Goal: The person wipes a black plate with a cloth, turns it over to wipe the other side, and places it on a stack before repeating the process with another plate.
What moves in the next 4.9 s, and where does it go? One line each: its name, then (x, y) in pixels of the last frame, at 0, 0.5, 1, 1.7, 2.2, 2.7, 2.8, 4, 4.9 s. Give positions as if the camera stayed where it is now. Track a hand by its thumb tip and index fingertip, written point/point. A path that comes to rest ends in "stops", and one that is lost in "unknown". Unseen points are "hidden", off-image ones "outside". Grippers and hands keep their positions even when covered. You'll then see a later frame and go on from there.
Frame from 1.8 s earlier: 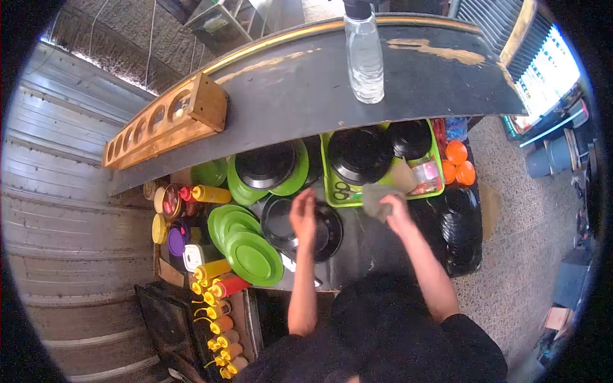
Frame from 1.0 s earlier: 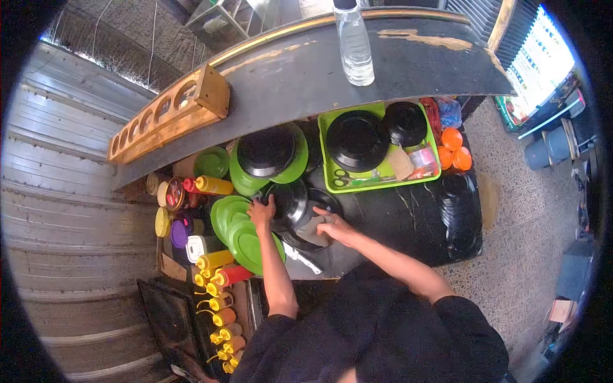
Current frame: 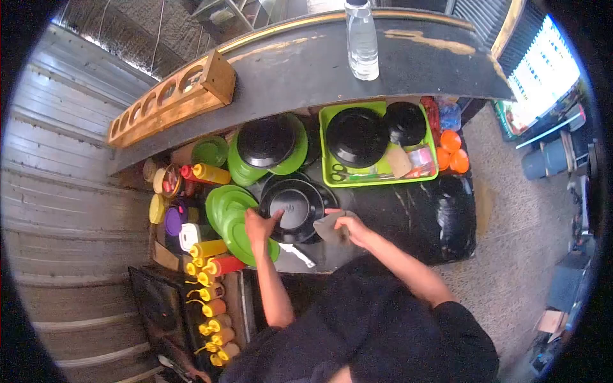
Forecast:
grey cloth: (329, 228) (412, 240) (424, 242) (410, 208) (366, 231) (375, 253) (378, 254) (416, 229) (378, 258)
black plate: (292, 211) (378, 224) (392, 228) stops
left hand: (281, 210)/(255, 209) (352, 231)/(340, 223) (367, 235)/(358, 225) (368, 249)/(363, 221) (360, 250)/(357, 219) (367, 258)/(365, 222) (367, 258)/(365, 221) (375, 254)/(368, 224) (369, 254)/(368, 225)
right hand: (335, 225)/(324, 211) (416, 238)/(408, 223) (429, 237)/(427, 232) (408, 212)/(409, 202) (371, 240)/(365, 232) (377, 257)/(373, 251) (379, 259)/(374, 252) (417, 234)/(420, 222) (379, 263)/(380, 253)

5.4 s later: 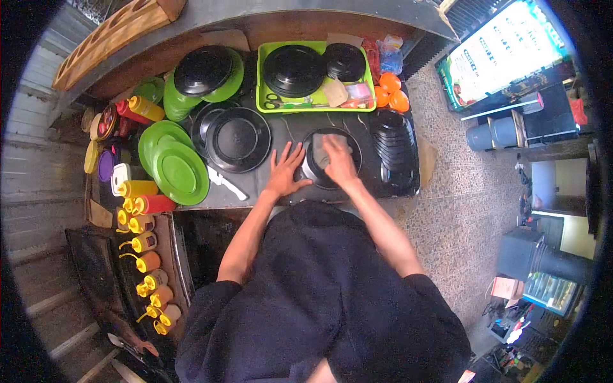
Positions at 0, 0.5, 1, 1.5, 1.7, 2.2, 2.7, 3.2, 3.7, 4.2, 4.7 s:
grey cloth: (324, 149) (339, 174) (358, 176) (355, 174) (360, 173) (375, 170) (362, 178) (334, 146) (309, 142) (321, 137) (326, 132)
right hand: (330, 160)/(325, 139) (346, 181)/(340, 165) (364, 170)/(360, 173) (362, 164)/(358, 168) (369, 166)/(364, 166) (390, 163)/(371, 150) (372, 175)/(358, 166) (337, 153)/(343, 137) (314, 147)/(307, 132) (325, 144)/(321, 130) (336, 140)/(324, 121)

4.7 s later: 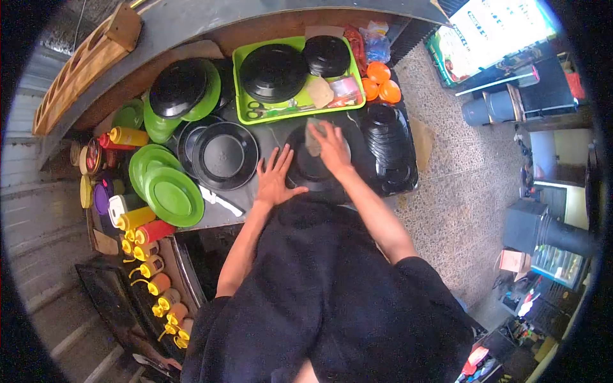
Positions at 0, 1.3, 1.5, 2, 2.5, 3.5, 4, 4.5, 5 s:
grey cloth: (314, 138) (293, 169) (301, 180) (331, 141) (301, 160) (315, 174) (309, 154) (332, 191) (337, 167)
left hand: (307, 191)/(290, 150) (302, 187)/(281, 145) (300, 186)/(281, 145) (304, 193)/(288, 147) (304, 193)/(290, 147) (304, 191)/(289, 149) (295, 187)/(288, 150) (297, 187)/(289, 151) (301, 187)/(290, 151)
right hand: (326, 144)/(311, 126) (302, 176)/(291, 151) (312, 182)/(295, 173) (340, 147)/(333, 131) (308, 166)/(298, 148) (319, 175)/(315, 162) (318, 160)/(311, 140) (348, 192)/(328, 183) (346, 173)/(338, 161)

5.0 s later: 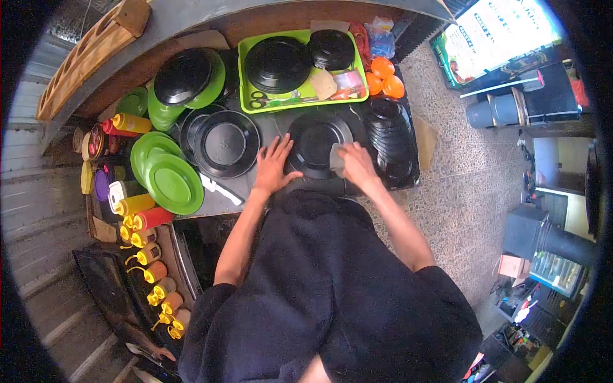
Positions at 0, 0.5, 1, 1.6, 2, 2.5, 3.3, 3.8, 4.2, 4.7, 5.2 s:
grey cloth: (338, 159) (344, 145) (340, 157) (300, 133) (314, 172) (362, 155) (363, 156) (351, 103) (326, 83) (318, 76) (300, 123)
black plate: (320, 145) (320, 145) (321, 145) (320, 144) (320, 142) (321, 143) (309, 143) (285, 93) (277, 71) (277, 64) (277, 62)
left hand: (302, 177)/(291, 141) (303, 175)/(289, 138) (306, 177)/(291, 135) (309, 180)/(287, 131) (306, 179)/(284, 132) (288, 147)/(279, 140) (261, 147)/(271, 149) (255, 120)/(247, 107) (258, 95)/(245, 84) (261, 87)/(258, 83) (216, 124)/(212, 117)
right hand: (347, 165)/(339, 153) (349, 155)/(345, 140) (348, 165)/(341, 144) (310, 143)/(301, 120) (326, 174)/(305, 163) (367, 147)/(364, 148) (372, 149)/(367, 144) (358, 94)/(339, 84) (330, 77)/(320, 72) (322, 69)/(320, 69) (304, 113)/(287, 110)

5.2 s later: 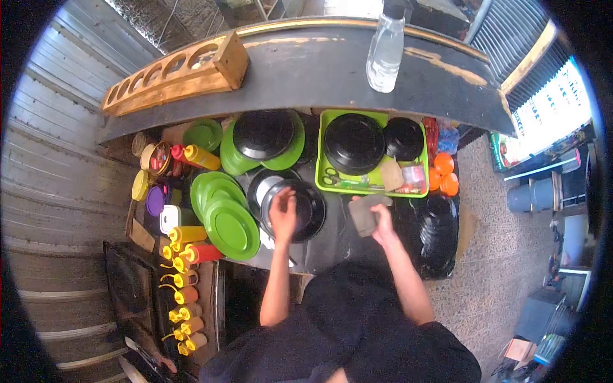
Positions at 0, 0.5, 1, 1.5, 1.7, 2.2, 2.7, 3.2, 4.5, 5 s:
grey cloth: (367, 214) (325, 233) (327, 236) (386, 246) (400, 254) (413, 250) (398, 234) (360, 220) (379, 221) (350, 248)
black plate: (295, 210) (294, 211) (293, 213) (348, 230) (371, 238) stops
left hand: (293, 196)/(289, 187) (277, 216)/(258, 207) (274, 218)/(257, 210) (319, 236)/(313, 228) (344, 242)/(338, 234) (349, 249)/(342, 235) (358, 267)/(358, 229) (359, 267)/(356, 231) (351, 263)/(349, 230) (348, 266)/(348, 228)
right hand: (373, 206)/(358, 198) (328, 229)/(325, 227) (329, 230)/(326, 230) (392, 240)/(386, 240) (404, 250)/(402, 248) (414, 245)/(413, 246) (397, 235)/(405, 221) (362, 228)/(356, 215) (381, 226)/(379, 213) (353, 255)/(346, 246)

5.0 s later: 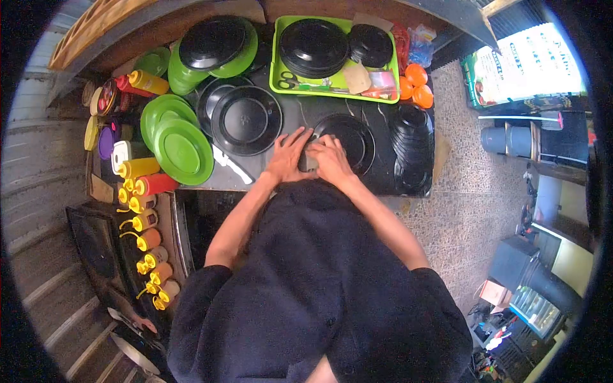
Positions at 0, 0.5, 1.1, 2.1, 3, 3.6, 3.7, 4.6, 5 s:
grey cloth: (313, 155) (333, 183) (332, 182) (365, 156) (366, 134) (328, 123) (347, 119) (334, 153) (359, 170)
left hand: (313, 177)/(310, 132) (315, 186)/(313, 136) (322, 174)/(316, 136) (323, 175)/(315, 136) (317, 165)/(303, 159) (319, 164)/(308, 150) (319, 164)/(309, 149) (321, 177)/(310, 155) (322, 177)/(310, 153)
right hand: (318, 164)/(309, 153) (341, 193)/(326, 183) (339, 188)/(331, 169) (366, 165)/(375, 149) (368, 140)/(370, 125) (333, 132)/(326, 117) (352, 128)/(347, 112) (341, 165)/(333, 143) (368, 178)/(353, 166)

